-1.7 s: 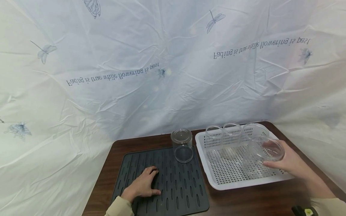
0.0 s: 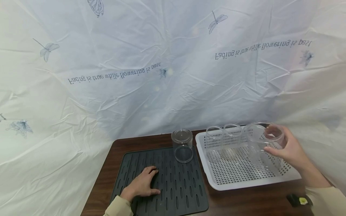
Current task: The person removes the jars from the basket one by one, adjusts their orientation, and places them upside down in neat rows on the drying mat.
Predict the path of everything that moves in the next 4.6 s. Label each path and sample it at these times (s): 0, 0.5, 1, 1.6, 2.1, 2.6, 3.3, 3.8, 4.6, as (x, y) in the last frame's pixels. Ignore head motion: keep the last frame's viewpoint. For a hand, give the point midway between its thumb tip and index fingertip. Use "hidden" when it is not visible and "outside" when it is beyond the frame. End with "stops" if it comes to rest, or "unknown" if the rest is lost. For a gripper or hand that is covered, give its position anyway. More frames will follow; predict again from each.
large clear plastic jar: (263, 148) (261, 143) (256, 138) (248, 136) (240, 134) (231, 133) (218, 134) (211, 136) (198, 143)
left hand: (160, 183) (160, 182) (162, 175) (164, 167) (168, 160) (172, 157) (175, 152) (177, 150) (179, 147)
right hand: (269, 139) (267, 135) (259, 131) (251, 130) (242, 130) (233, 130) (218, 132) (210, 136) (197, 143)

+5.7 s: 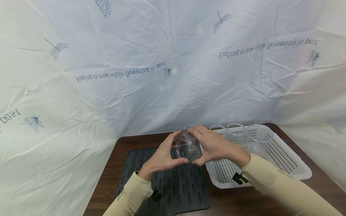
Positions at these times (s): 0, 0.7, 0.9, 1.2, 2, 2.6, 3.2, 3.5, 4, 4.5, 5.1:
large clear plastic jar: (193, 146) (191, 146) (191, 146) (191, 146) (193, 145) (194, 143) (194, 143) (195, 142) (196, 143) (196, 142) (198, 139)
left hand: (186, 145) (186, 146) (186, 146) (185, 146) (183, 144) (182, 143) (180, 142) (179, 142) (180, 142) (179, 142) (171, 144)
right hand: (191, 148) (188, 149) (187, 149) (187, 149) (201, 124) (214, 120) (214, 127) (213, 131) (212, 135) (211, 135) (216, 129)

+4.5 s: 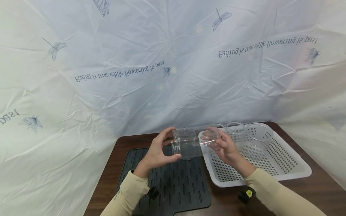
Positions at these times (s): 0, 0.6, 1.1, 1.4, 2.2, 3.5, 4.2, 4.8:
large clear plastic jar: (196, 142) (198, 139) (197, 139) (195, 141) (191, 146) (187, 152) (186, 154) (185, 156)
left hand: (179, 141) (171, 143) (167, 152) (166, 159) (166, 165) (166, 172) (165, 173) unknown
right hand: (211, 134) (216, 128) (214, 128) (208, 128) (200, 132) (187, 140) (184, 144) (183, 145)

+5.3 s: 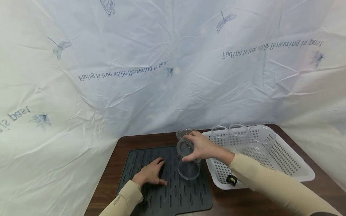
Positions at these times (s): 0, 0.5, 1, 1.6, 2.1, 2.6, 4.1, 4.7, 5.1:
right hand: (184, 149) (184, 152) (184, 155) (184, 156) (184, 157) (184, 157) (224, 122) (241, 120) (243, 121)

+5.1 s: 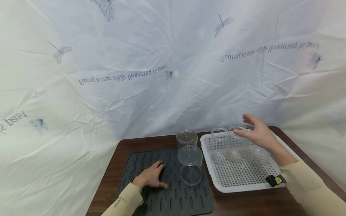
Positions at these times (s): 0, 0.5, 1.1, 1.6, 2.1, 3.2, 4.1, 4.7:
right hand: (242, 122) (242, 125) (240, 127) (240, 129) (240, 132) (239, 138) (237, 142) (238, 143)

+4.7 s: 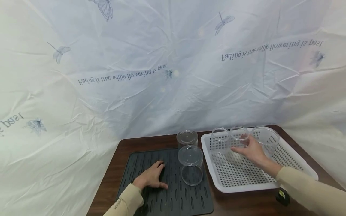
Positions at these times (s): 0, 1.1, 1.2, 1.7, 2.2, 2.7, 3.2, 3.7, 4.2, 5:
slim clear plastic jar: (238, 143) (241, 139) (241, 138) (243, 135) (242, 132) (240, 130) (234, 128) (226, 127) (217, 127) (210, 127)
right hand: (238, 143) (241, 138) (242, 137) (243, 134) (243, 135) (241, 130) (236, 128) (229, 127) (219, 127) (213, 128)

